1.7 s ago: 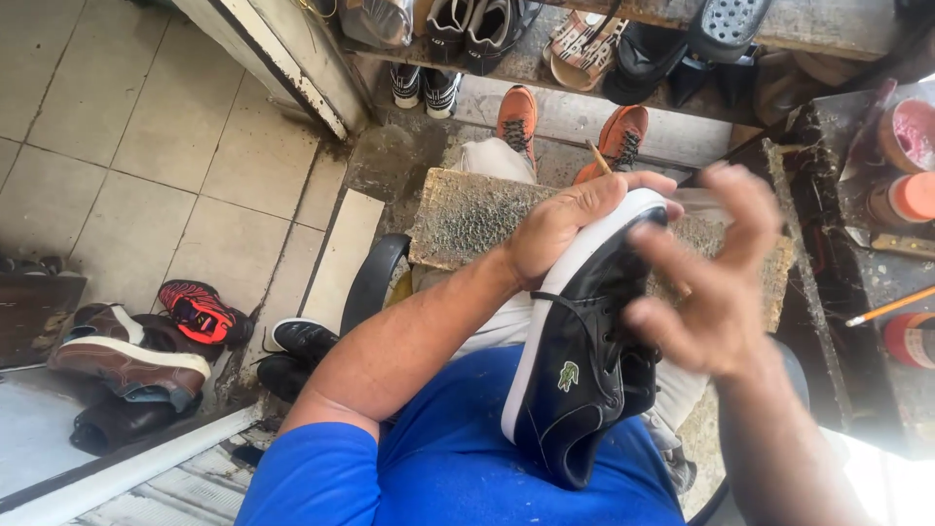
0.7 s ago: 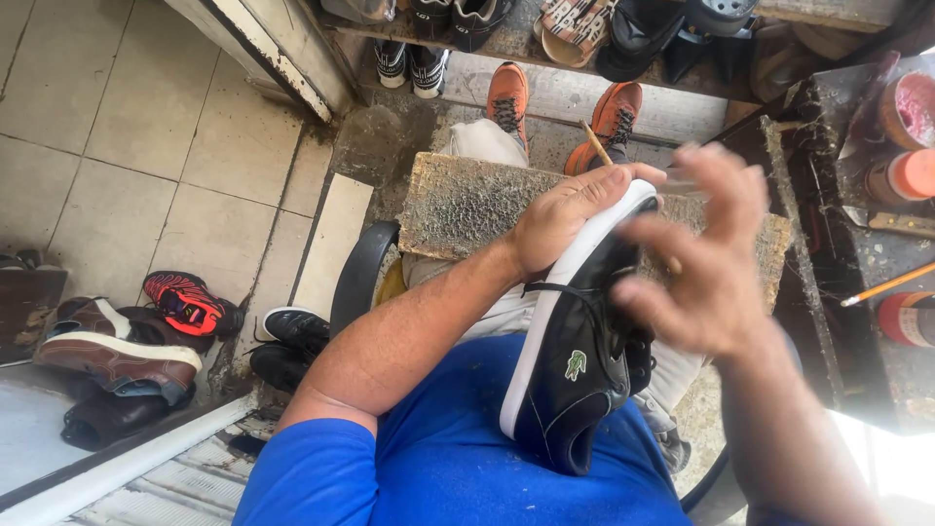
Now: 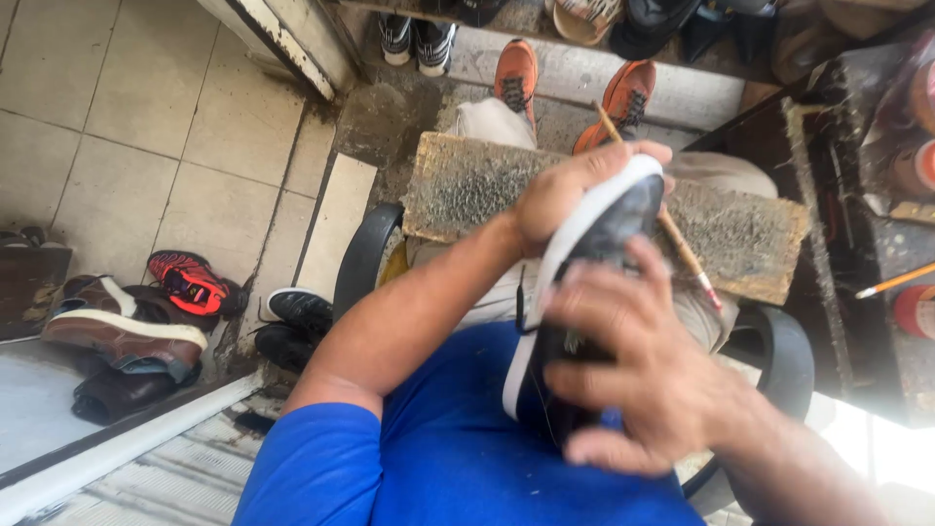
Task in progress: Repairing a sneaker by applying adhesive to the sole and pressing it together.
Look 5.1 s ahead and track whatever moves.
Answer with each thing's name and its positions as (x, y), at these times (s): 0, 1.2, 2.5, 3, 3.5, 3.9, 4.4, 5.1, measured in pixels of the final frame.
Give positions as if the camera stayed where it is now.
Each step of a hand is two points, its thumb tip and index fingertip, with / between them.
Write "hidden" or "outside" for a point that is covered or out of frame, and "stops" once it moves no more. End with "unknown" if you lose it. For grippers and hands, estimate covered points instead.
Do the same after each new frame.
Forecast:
black leather sneaker with white sole: (584, 278) (600, 309) (594, 313) (602, 322) (602, 319) (602, 319) (601, 321) (603, 328)
left hand: (619, 153)/(662, 160) (640, 151)/(671, 165) (648, 161)/(685, 169) (662, 168)/(707, 167) (670, 173)/(714, 166) (670, 178)/(714, 172) (664, 178)/(708, 171) (665, 190)/(677, 162)
right hand: (587, 440)/(566, 368) (676, 250)/(653, 189) (705, 249)/(719, 200) (698, 288)/(732, 218) (709, 290)/(753, 216) (686, 305)/(721, 241) (683, 291)/(714, 232) (706, 199)/(716, 174)

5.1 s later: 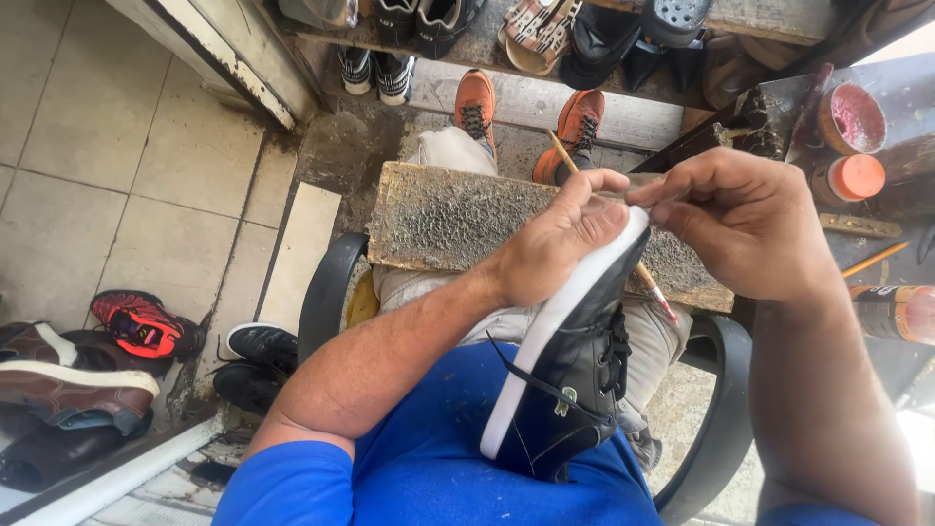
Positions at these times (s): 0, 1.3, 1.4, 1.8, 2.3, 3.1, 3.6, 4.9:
black leather sneaker with white sole: (567, 348) (569, 348) (566, 348) (559, 356) (549, 361) (544, 350) (502, 309) (496, 320)
left hand: (614, 214)/(624, 188) (593, 207)/(622, 200) (608, 202)/(615, 205) (542, 256)/(603, 213) (572, 250)/(597, 219) (554, 276)/(570, 198) (524, 200)/(523, 170) (528, 258)/(509, 190)
right hand: (651, 222)/(658, 199) (655, 262)/(647, 212) (647, 262)/(642, 214) (629, 268)/(631, 225) (625, 275)/(632, 226) (617, 310)/(606, 229) (555, 215)/(570, 227) (547, 304)/(555, 229)

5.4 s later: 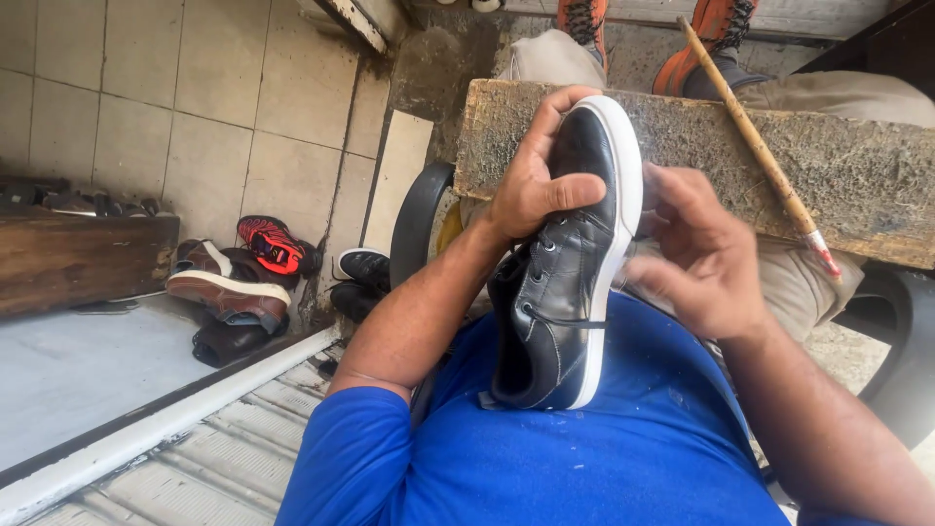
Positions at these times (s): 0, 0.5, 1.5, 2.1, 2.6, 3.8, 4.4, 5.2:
black leather sneaker with white sole: (570, 256) (575, 257) (587, 264) (590, 269) (585, 269) (590, 175) (598, 185) (602, 183)
left hand: (598, 189)/(600, 100) (620, 209)/(603, 90) (659, 234)/(628, 79) (658, 235)/(631, 91) (649, 229)/(625, 92) (584, 288)/(563, 199) (596, 295)/(591, 206) (622, 274)/(607, 178)
right hand: (632, 267)/(651, 170) (643, 220)/(656, 170) (678, 176)/(696, 139) (676, 226)/(698, 150) (677, 202)/(685, 149) (646, 248)/(617, 178) (646, 253)/(634, 204) (660, 255)/(648, 205)

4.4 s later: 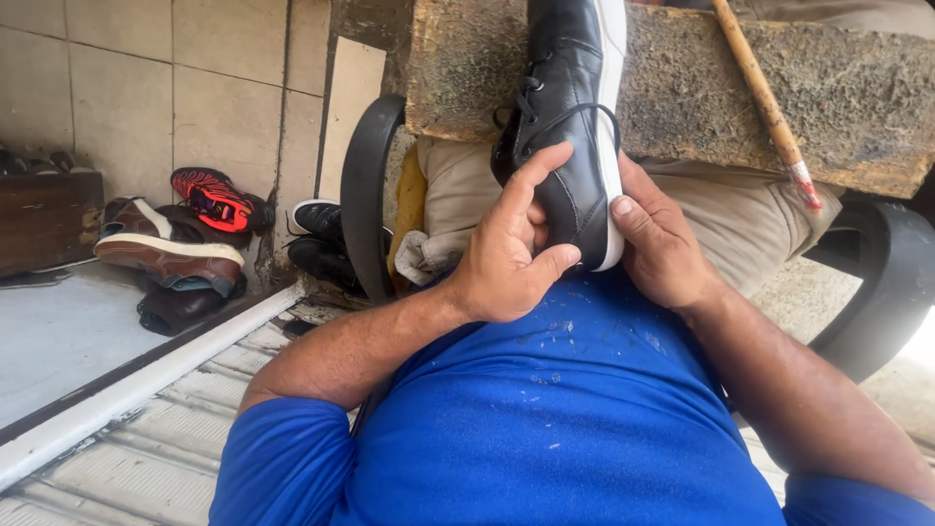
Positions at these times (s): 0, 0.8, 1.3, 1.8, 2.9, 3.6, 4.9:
black leather sneaker with white sole: (570, 120) (576, 117) (571, 117) (578, 137) (582, 137) (568, 148) (590, 116)
left hand: (569, 247)/(562, 146) (597, 223)/(581, 111) (589, 241)/(578, 142) (597, 266)/(595, 172) (597, 271)/(599, 179) (569, 279)/(584, 137) (572, 16)/outside
right hand: (622, 198)/(610, 142) (638, 200)/(626, 142) (632, 203)/(627, 181) (630, 238)/(642, 209) (635, 242)/(633, 212) (584, 333)/(626, 204) (636, 237)/(640, 128)

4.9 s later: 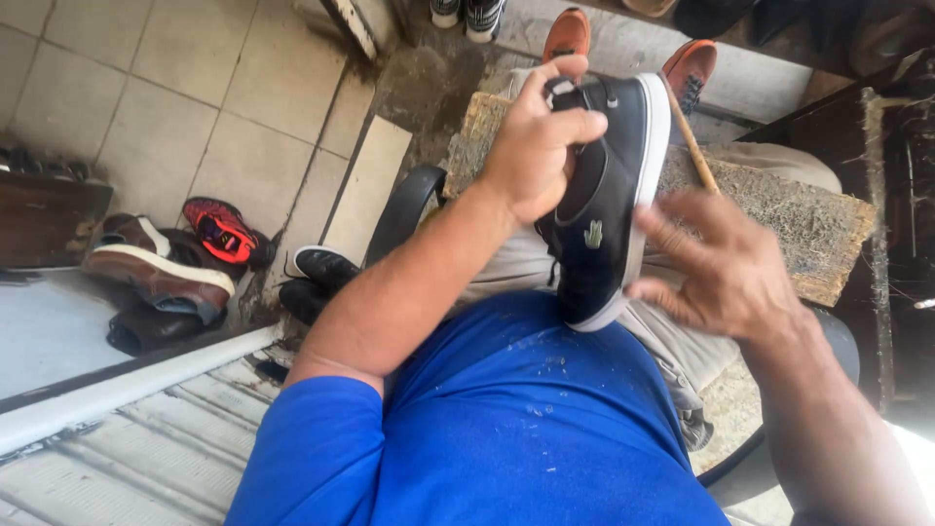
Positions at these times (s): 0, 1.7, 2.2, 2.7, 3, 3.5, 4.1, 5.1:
black leather sneaker with white sole: (606, 197) (270, 281) (296, 291) (300, 284) stops
left hand: (602, 127)/(586, 71) (313, 297)/(310, 278) (343, 323)/(340, 318) (371, 277)/(360, 266) (360, 220)/(348, 208) (479, 142)/(472, 112) (561, 113)/(557, 103) (566, 129)/(566, 124)

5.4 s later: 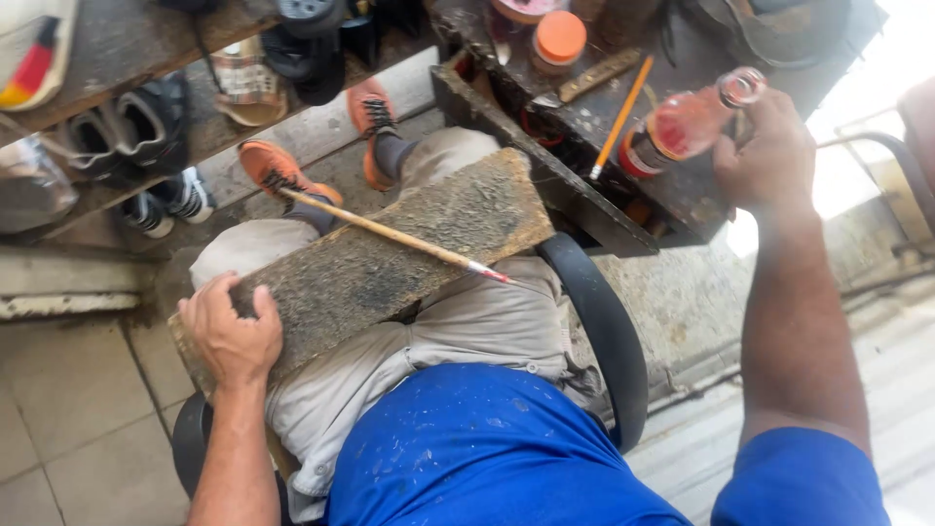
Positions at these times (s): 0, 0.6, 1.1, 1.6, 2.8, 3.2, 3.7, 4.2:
glass bottle with red label: (687, 124) (687, 124) (687, 124) (668, 126) (492, 399) (482, 359) (465, 378) (463, 349)
small black bottle cap: hidden hidden hidden (739, 75) (515, 396) (495, 346) (495, 373) (492, 325)
left hand: (257, 291)/(237, 280) (259, 294)/(241, 286) (258, 291)/(239, 283) (256, 293)/(210, 278) (483, 466)/(503, 370) (481, 410)/(478, 335) (473, 421)/(479, 345) (474, 393)/(465, 322)
right hand: (724, 140)/(735, 98) (811, 97)/(847, 82) (727, 82)/(738, 43) (683, 105)/(747, 45) (550, 396)/(510, 403) (518, 359)/(501, 331) (511, 395)/(501, 368) (496, 360)/(497, 333)

